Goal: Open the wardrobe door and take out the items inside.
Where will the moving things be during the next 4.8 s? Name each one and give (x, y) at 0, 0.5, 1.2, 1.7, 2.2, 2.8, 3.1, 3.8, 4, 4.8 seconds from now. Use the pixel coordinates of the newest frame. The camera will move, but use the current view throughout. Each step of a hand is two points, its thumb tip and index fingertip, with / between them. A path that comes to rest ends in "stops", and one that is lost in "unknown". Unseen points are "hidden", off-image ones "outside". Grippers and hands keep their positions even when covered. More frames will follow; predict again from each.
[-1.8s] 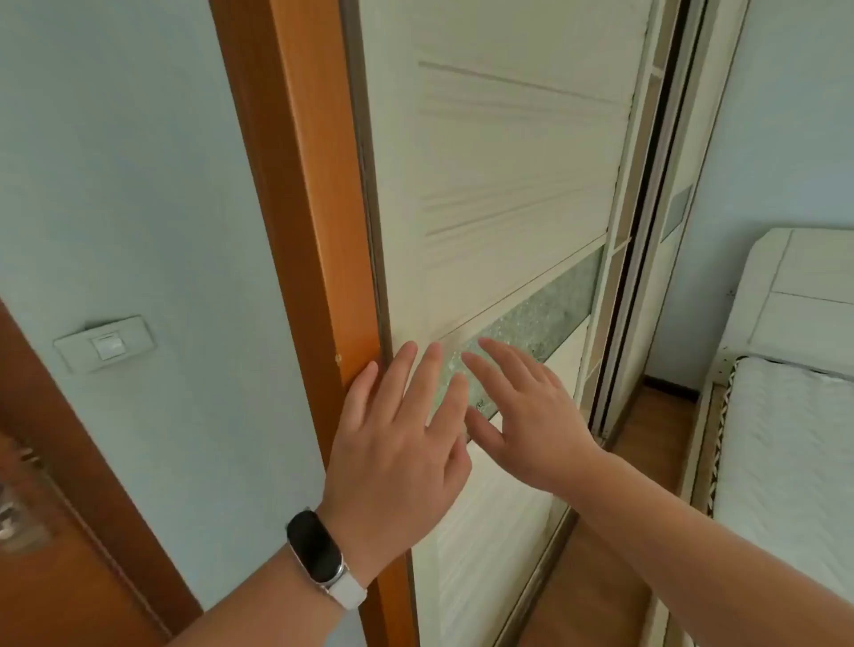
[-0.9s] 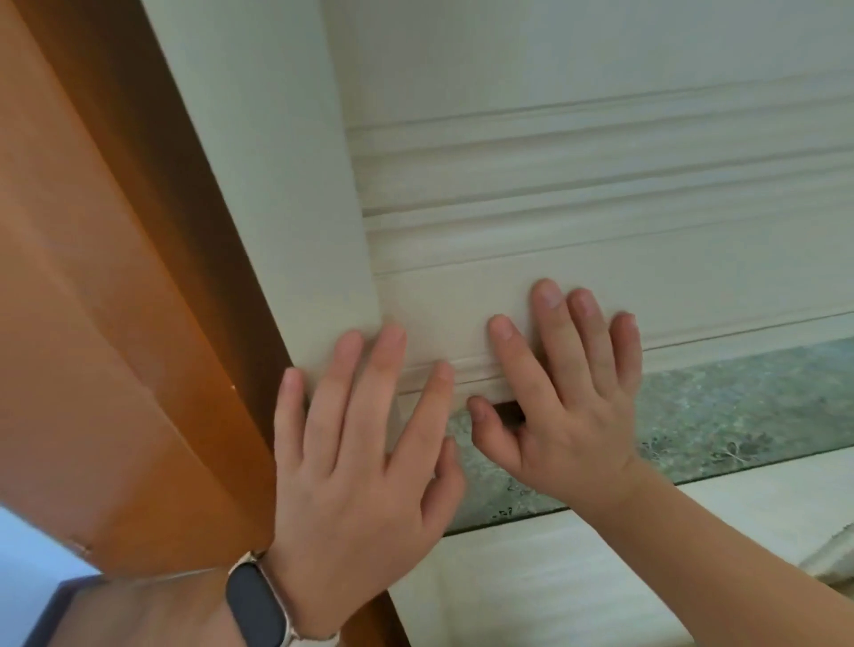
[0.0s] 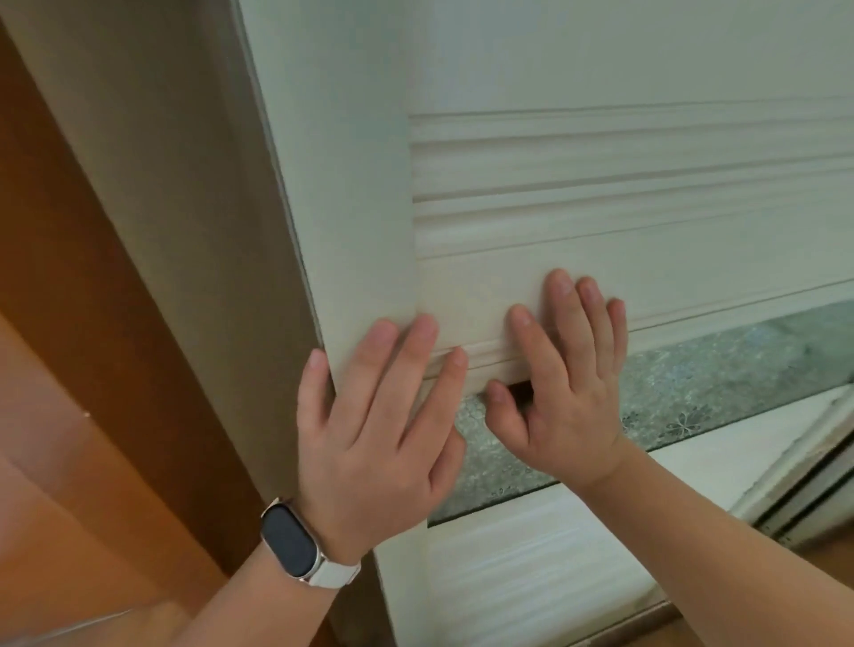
white sliding wardrobe door: (600, 287) (685, 289) (853, 258) outside outside outside outside (722, 609) stops
left hand: (438, 398)/(449, 340) (523, 377)/(533, 322) (656, 339)/(678, 295) (759, 308)/(786, 267) (833, 289)/outside outside outside (808, 379)/(820, 338) (729, 391)/(736, 353) (487, 470)/(475, 438)
right hand: (495, 364)/(521, 292) (562, 344)/(601, 280) (707, 312)/(738, 251) (802, 289)/(834, 234) outside outside outside outside (806, 396)/(805, 352) (545, 445)/(539, 418)

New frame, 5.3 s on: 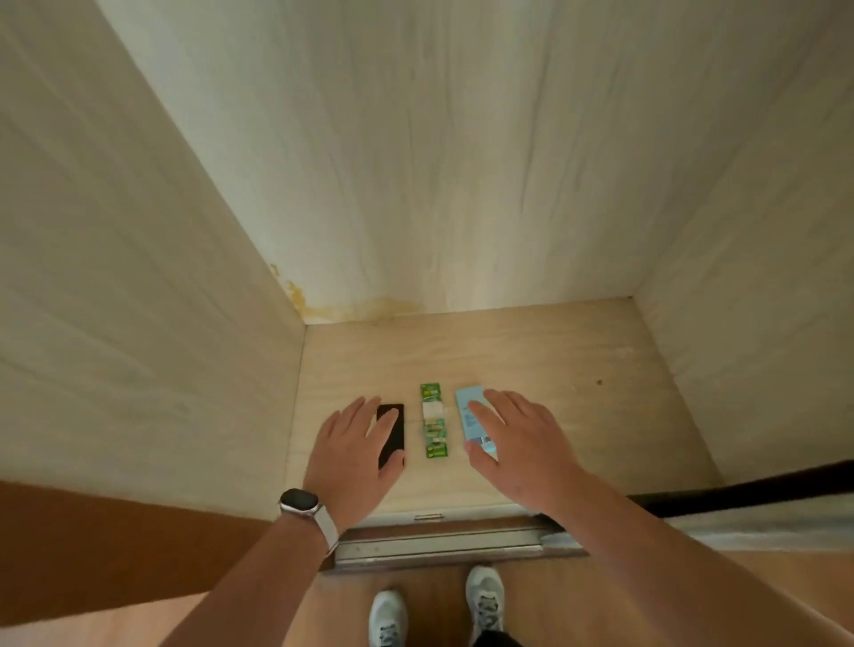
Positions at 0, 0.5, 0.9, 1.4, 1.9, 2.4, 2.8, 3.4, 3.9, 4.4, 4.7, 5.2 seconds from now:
black tool case sleeve: (391, 435) (391, 435) (391, 435) (391, 435) (398, 431) (397, 433) (389, 436) (399, 433) (418, 431) (422, 427) stops
green battery pack: (434, 420) (434, 420) (434, 420) (434, 420) (435, 422) (433, 424) (436, 422) (416, 425) stops
left hand: (401, 448)/(393, 408) (383, 455)/(375, 428) (387, 454)/(380, 432) (399, 452)/(380, 432) (402, 453)/(377, 424) (398, 449)/(385, 436) (396, 442)/(383, 431) (405, 433)/(404, 429) (412, 432)/(411, 429) (415, 428)/(414, 423) stops
right hand: (469, 443)/(473, 411) (444, 437)/(452, 416) (434, 451)/(446, 433) (425, 444)/(448, 433) (424, 450)/(448, 435) (428, 449)/(437, 437) (428, 446)/(438, 435) (413, 448)/(417, 436) (417, 448)/(421, 438) (473, 439)/(492, 426) (465, 438)/(490, 425) (469, 434)/(473, 422)

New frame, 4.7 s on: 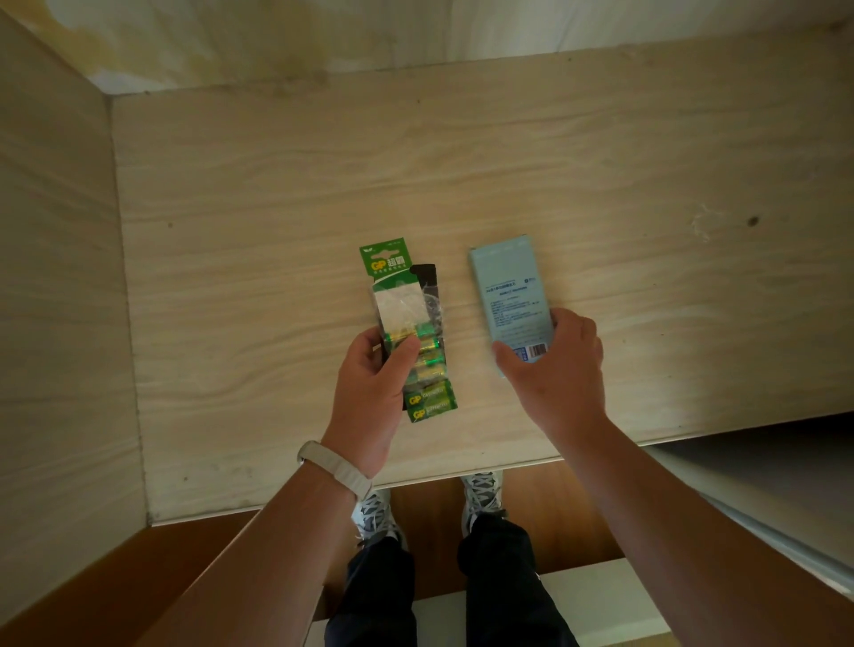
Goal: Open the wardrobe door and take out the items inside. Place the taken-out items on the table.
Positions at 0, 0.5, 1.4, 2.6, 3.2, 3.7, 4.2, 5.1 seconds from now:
green battery pack: (407, 330) (405, 328) (187, 430) hidden hidden hidden hidden hidden
left hand: (411, 342)/(406, 328) (410, 340)/(403, 327) (175, 512)/(190, 418) unknown

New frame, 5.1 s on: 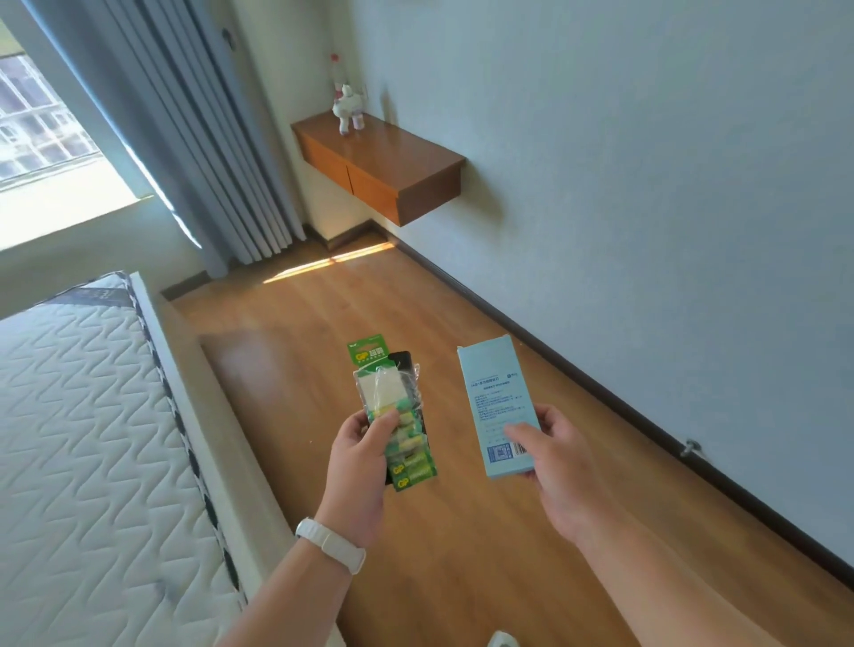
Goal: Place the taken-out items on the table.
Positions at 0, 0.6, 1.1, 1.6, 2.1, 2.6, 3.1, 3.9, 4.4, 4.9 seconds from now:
black tool case sleeve: (404, 414) (363, 343) (281, 234) (279, 198) (306, 144) (306, 121) (287, 108) (330, 101) (366, 88) (380, 99)
green battery pack: (392, 412) (354, 344) (272, 233) (271, 198) (299, 144) (300, 121) (282, 107) (326, 100) (364, 87) (379, 97)
light blue box: (500, 406) (439, 306) (330, 208) (327, 179) (345, 122) (337, 108) (313, 97) (349, 88) (382, 87) (387, 106)
left hand: (394, 415)/(391, 407) (355, 343)/(354, 340) (270, 232)/(274, 233) (270, 197)/(272, 199) (299, 141)/(299, 146) (299, 117)/(300, 122) (279, 101)/(281, 108) (325, 96)/(327, 103) (363, 83)/(364, 89) (377, 94)/(381, 100)
right hand: (506, 429)/(508, 416) (449, 329)/(450, 319) (346, 231)/(348, 225) (339, 198)/(342, 194) (352, 137)/(355, 140) (343, 122)/(348, 126) (321, 112)/(324, 111) (354, 102)/(358, 101) (383, 102)/(389, 101) (387, 119)/(392, 118)

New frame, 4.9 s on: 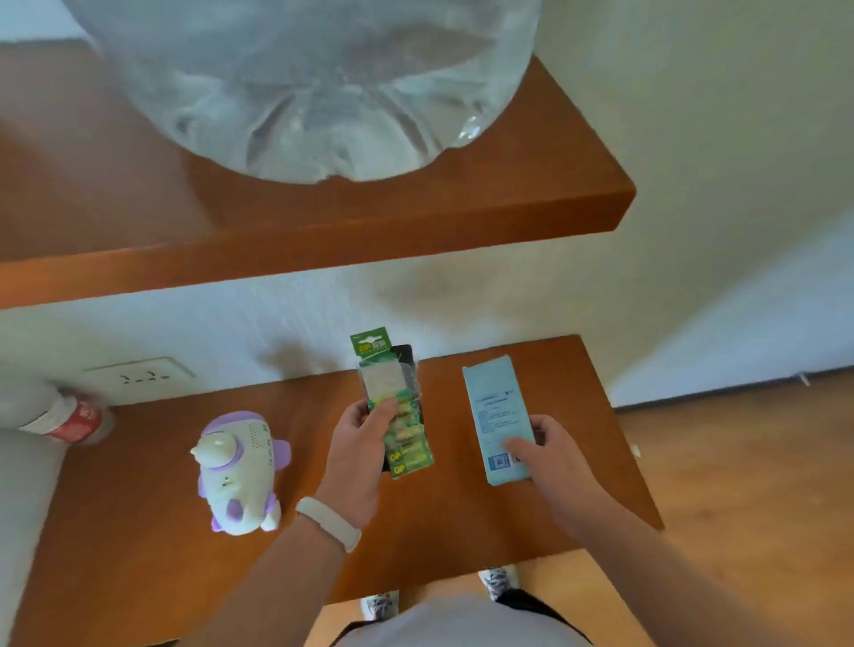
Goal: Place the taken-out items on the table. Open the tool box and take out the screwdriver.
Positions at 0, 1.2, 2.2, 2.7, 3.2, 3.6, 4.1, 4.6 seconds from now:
black tool case sleeve: (406, 404) (420, 408) (404, 410) (391, 410) (376, 416) (385, 412) (396, 419) (398, 429)
green battery pack: (392, 402) (409, 404) (413, 404) (443, 394) (458, 429) (455, 423) (447, 422) (447, 422)
light blue box: (500, 420) (522, 437) stops
left hand: (396, 404)/(391, 399) (412, 405)/(406, 401) (416, 408)/(406, 401) (379, 412)/(382, 404) (364, 420)/(367, 410) (373, 400)/(380, 401) (382, 398)/(389, 408) (386, 407)/(388, 407)
right hand: (504, 438)/(512, 423) (526, 450)/(543, 451) (424, 436)/(433, 422) (449, 425)/(457, 418) (461, 454)/(475, 451) (464, 450)/(476, 445) (410, 394)/(405, 412) (404, 405)/(403, 409)

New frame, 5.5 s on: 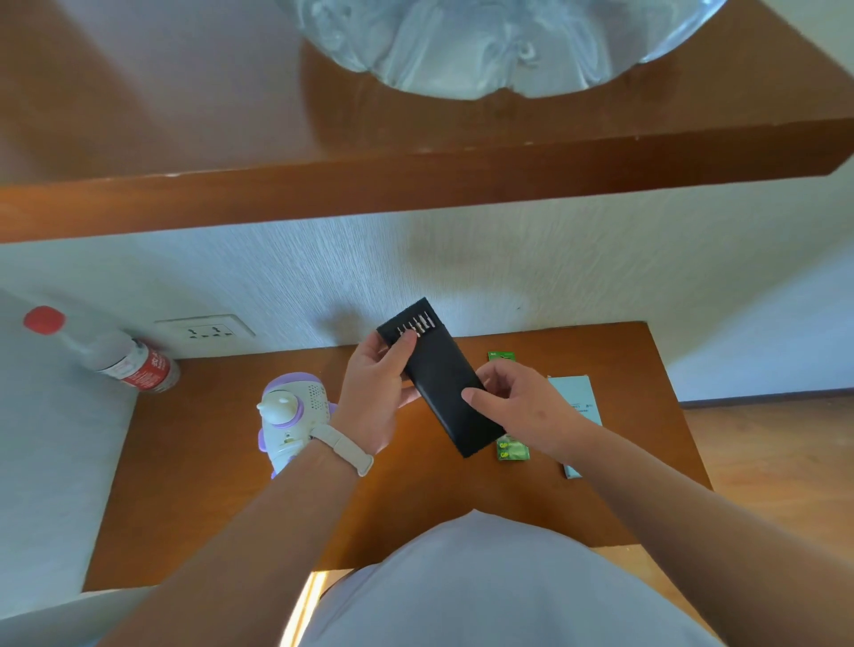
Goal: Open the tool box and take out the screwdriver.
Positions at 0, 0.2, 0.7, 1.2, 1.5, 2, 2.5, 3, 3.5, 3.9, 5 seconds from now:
black tool case sleeve: (451, 390) (446, 381) (481, 389) (488, 392) (474, 381) (462, 382) (498, 402) (480, 411) (442, 422) (444, 416) (458, 459)
black screwdriver bit tray: (411, 324) (396, 319) (416, 330) (427, 324) (416, 312) (399, 315) (394, 328) (372, 368) (361, 404) (363, 409) (488, 401)
left hand: (411, 334)/(413, 327) (398, 330)/(400, 323) (412, 338)/(416, 334) (420, 329)/(425, 324) (428, 330)/(425, 319) (405, 331)/(410, 321) (375, 314)/(376, 307) (354, 348)/(359, 341) (346, 382)/(353, 374) (347, 390)/(353, 381) (475, 393)/(488, 369)
right hand: (462, 385)/(472, 390) (470, 404)/(479, 412) (506, 404)/(509, 409) (511, 405)/(510, 408) (482, 386)/(487, 390) (476, 383)/(479, 389) (506, 405)/(508, 406) (488, 430)/(487, 433) (443, 447)/(444, 424) (433, 440)/(452, 417) (495, 390)/(485, 371)

